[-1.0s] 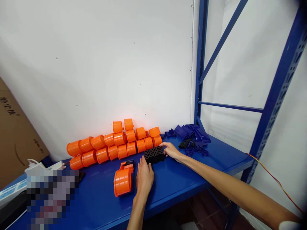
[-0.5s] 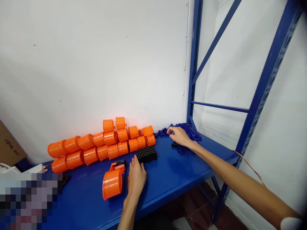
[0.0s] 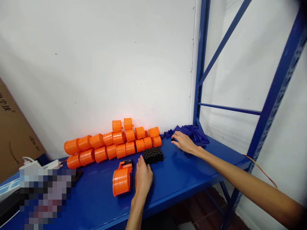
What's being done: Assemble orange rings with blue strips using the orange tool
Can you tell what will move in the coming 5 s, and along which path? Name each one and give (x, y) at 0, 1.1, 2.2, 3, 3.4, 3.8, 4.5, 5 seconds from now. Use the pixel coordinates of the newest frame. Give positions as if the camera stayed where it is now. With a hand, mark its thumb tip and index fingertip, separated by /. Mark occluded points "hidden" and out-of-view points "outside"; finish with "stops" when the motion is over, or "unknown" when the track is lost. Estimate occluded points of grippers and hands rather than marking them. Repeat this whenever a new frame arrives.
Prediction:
small bunch of black rollers: (174, 140) (180, 140) hidden (181, 141) (159, 161) (154, 167) (161, 164) (158, 160)
left hand: (147, 164)/(141, 155) (149, 170)/(148, 168) (148, 167)/(146, 167) stops
right hand: (173, 143)/(173, 142) (178, 143)/(179, 141) (169, 151)/(169, 150) (178, 144)/(181, 141) (161, 169)/(161, 163) (160, 166)/(159, 167) (163, 165)/(163, 163) (159, 164)/(158, 159)

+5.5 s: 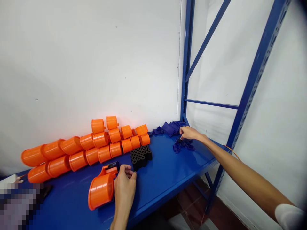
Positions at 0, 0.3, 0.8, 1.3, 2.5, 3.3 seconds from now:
black roller: (180, 139) (179, 138) (162, 160) (152, 159) (142, 164) hidden
black roller: (131, 172) (131, 173) (131, 173) (132, 173) (137, 170) hidden
left hand: (135, 171)/(132, 169) (134, 172)/(132, 170) (134, 172)/(132, 171) (136, 171)/(134, 173) (138, 168)/(143, 168) (135, 170)/(140, 173)
right hand: (178, 134)/(180, 133) (178, 139)/(179, 136) (161, 157)/(159, 159) (152, 154)/(157, 159) (147, 163)/(141, 167) (156, 158)/(154, 158)

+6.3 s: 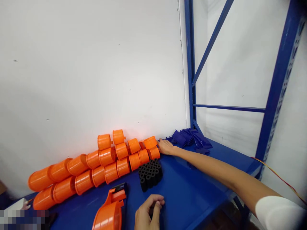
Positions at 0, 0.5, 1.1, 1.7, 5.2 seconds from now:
handful of small blue plastic pieces: (166, 143) (165, 143) (177, 197) stops
right hand: (158, 149)/(157, 144) (158, 147)/(159, 143) (166, 159)/(166, 156) (163, 144)/(164, 140) (170, 140)/(170, 136)

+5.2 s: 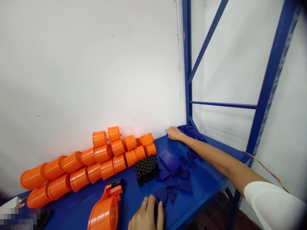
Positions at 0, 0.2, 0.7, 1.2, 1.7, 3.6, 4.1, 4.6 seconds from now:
thick stack of blue plastic strips: (193, 132) (193, 132) (193, 132) (193, 132) (193, 132) (179, 128) (218, 178) outside
stack of blue plastic strips: hidden hidden (180, 132) (180, 132) (176, 135) (179, 149) stops
right hand: (167, 136)/(167, 132) (165, 139)/(165, 135) (169, 149)/(168, 145) (180, 146)/(180, 144) (178, 138)/(178, 134) (179, 128)/(181, 126) (208, 164)/(194, 170) outside

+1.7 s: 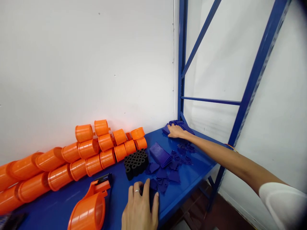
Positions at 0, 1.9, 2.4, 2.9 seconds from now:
thick stack of blue plastic strips: (178, 124) (170, 123) (209, 171) outside
stack of blue plastic strips: (167, 130) (170, 144) stops
right hand: (169, 133)/(169, 129) (170, 123)/(172, 121) (197, 157)/(183, 162) outside

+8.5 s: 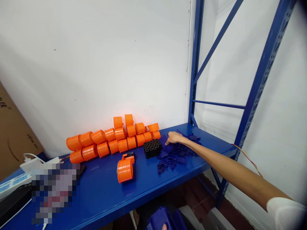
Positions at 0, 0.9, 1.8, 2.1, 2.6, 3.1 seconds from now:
right hand: (166, 141)/(169, 139) (171, 162)/(173, 162) (189, 202)/(178, 190) (182, 197)/(173, 214) (181, 225)/(173, 211) (185, 223)/(174, 209)

